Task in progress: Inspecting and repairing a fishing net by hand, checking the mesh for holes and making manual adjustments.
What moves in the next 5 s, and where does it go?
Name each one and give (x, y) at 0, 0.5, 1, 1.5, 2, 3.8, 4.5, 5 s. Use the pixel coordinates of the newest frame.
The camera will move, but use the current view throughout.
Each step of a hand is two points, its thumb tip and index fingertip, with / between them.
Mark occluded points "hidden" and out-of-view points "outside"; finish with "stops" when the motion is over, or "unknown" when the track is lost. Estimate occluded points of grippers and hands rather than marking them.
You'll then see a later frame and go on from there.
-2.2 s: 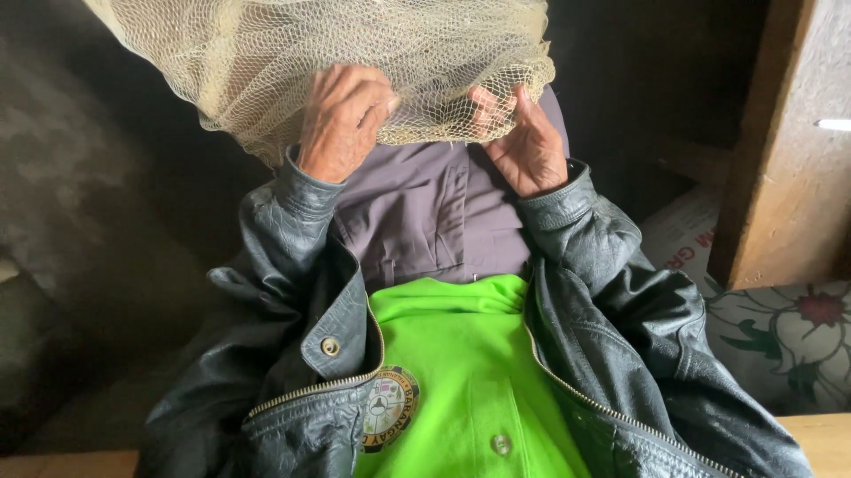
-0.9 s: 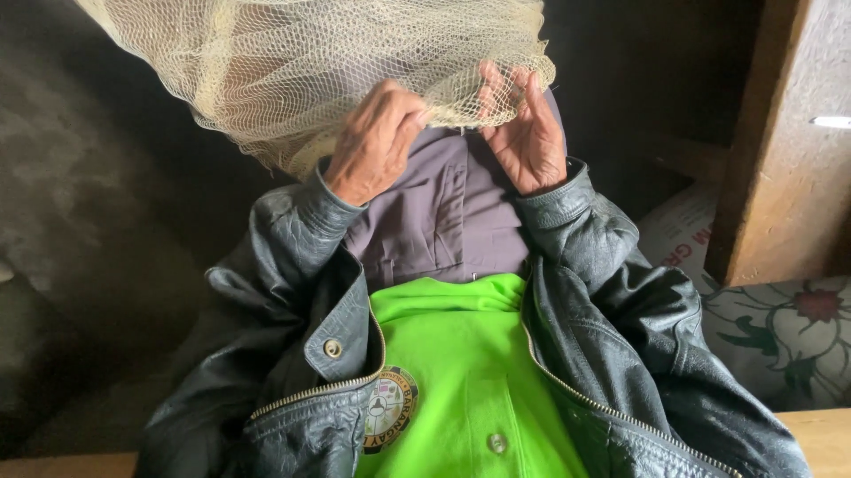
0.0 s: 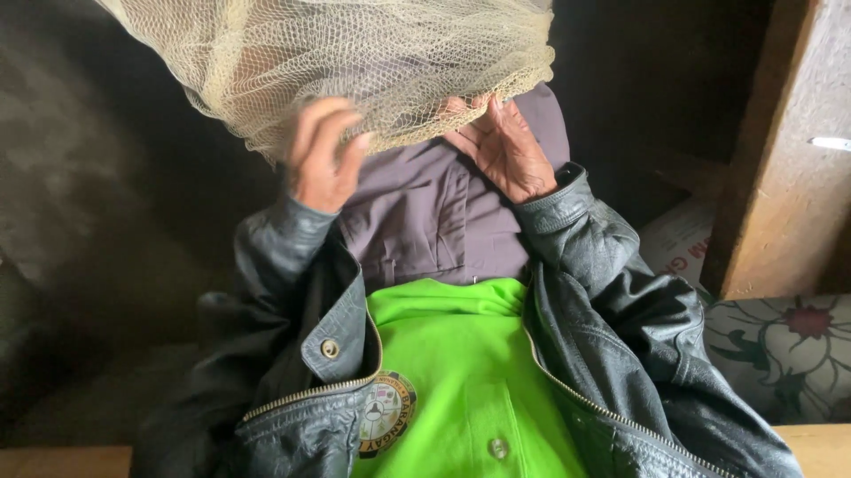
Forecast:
beige fishing net: (352, 60) (354, 62) (354, 63) (354, 61) (345, 45) (311, 43) (328, 44) (342, 52)
left hand: (365, 133)/(358, 117) (305, 168)/(300, 170) (308, 189)/(301, 188) (235, 144)/(245, 120) (144, 109)/(173, 50) outside (424, 23)/(422, 6) (459, 52)/(448, 64)
right hand: (494, 109)/(491, 104) (501, 98)/(484, 96) (503, 97)/(487, 94) (472, 101)/(463, 102) (536, 79)/(504, 61) (554, 75)/(536, 82) (531, 82)/(509, 53) (517, 91)/(515, 85)

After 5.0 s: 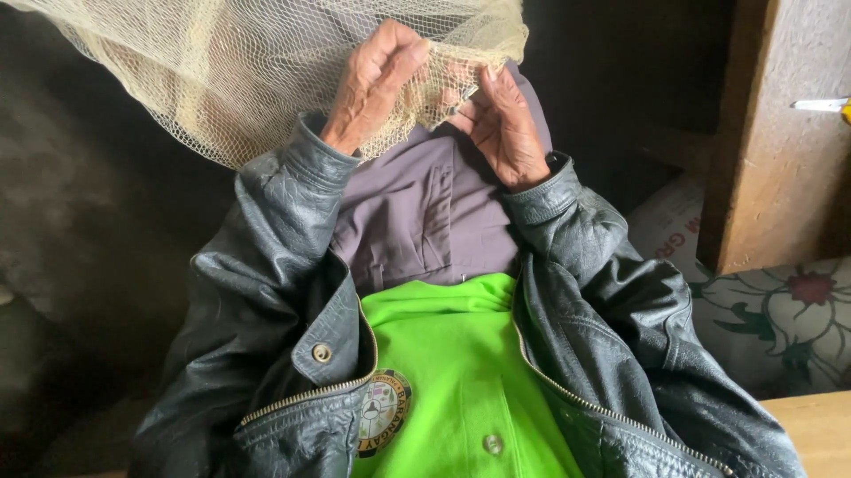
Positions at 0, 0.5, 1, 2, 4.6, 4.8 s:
left hand: (419, 51)/(411, 64) (418, 40)/(412, 55) (425, 37)/(416, 57) (416, 104)/(409, 107) (435, 39)/(439, 24) (424, 116)/(428, 106)
right hand: (486, 82)/(483, 76) (500, 66)/(492, 67) (508, 64)/(474, 56) (468, 96)/(466, 89) (469, 108)/(470, 106) (465, 100)/(458, 94)

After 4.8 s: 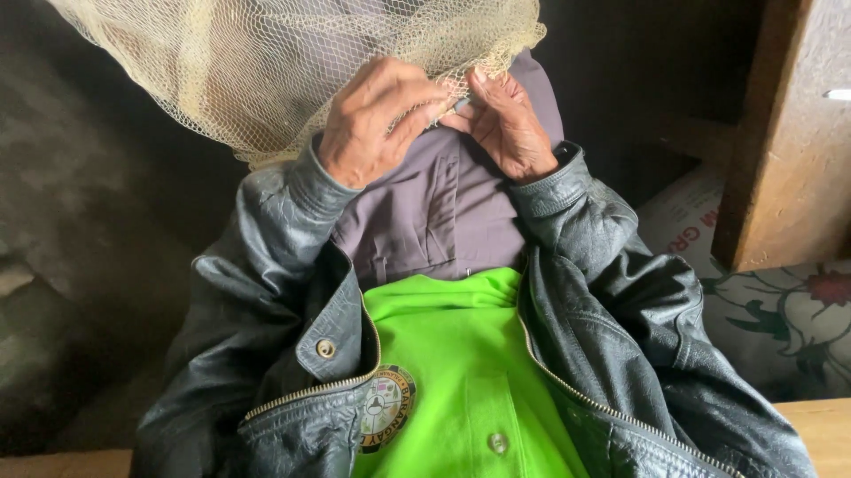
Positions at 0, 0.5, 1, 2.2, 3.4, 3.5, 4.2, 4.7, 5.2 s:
beige fishing net: (316, 60) (316, 62) (309, 62) (306, 65) (305, 62) (304, 64) (296, 48) (321, 20) (318, 20)
left hand: (433, 102)/(438, 90) (414, 86)/(407, 96) (403, 63)/(402, 74) (402, 64)/(400, 75) (405, 63)/(404, 72) (405, 63)/(404, 72) (405, 59)/(402, 72) (417, 63)/(418, 66) (428, 71)/(425, 67)
right hand: (476, 85)/(469, 79) (475, 82)/(475, 83) (487, 65)/(482, 79) (452, 103)/(481, 101) (461, 90)/(471, 86) (458, 92)/(465, 84) (457, 105)/(482, 97) (487, 72)/(471, 87) (483, 72)/(480, 91)

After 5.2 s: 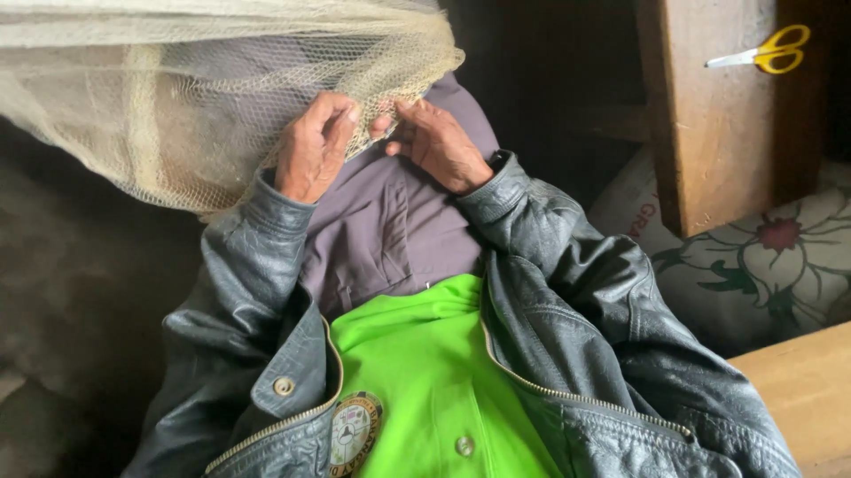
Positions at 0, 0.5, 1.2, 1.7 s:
beige fishing net: (239, 86) (238, 122) (235, 126) (230, 120)
left hand: (353, 111)/(350, 108) (351, 120)/(350, 125) (337, 119)/(342, 115) (337, 120)/(341, 120)
right hand: (398, 102)/(399, 119) (412, 121)/(389, 126) (721, 49)/(709, 54) unknown

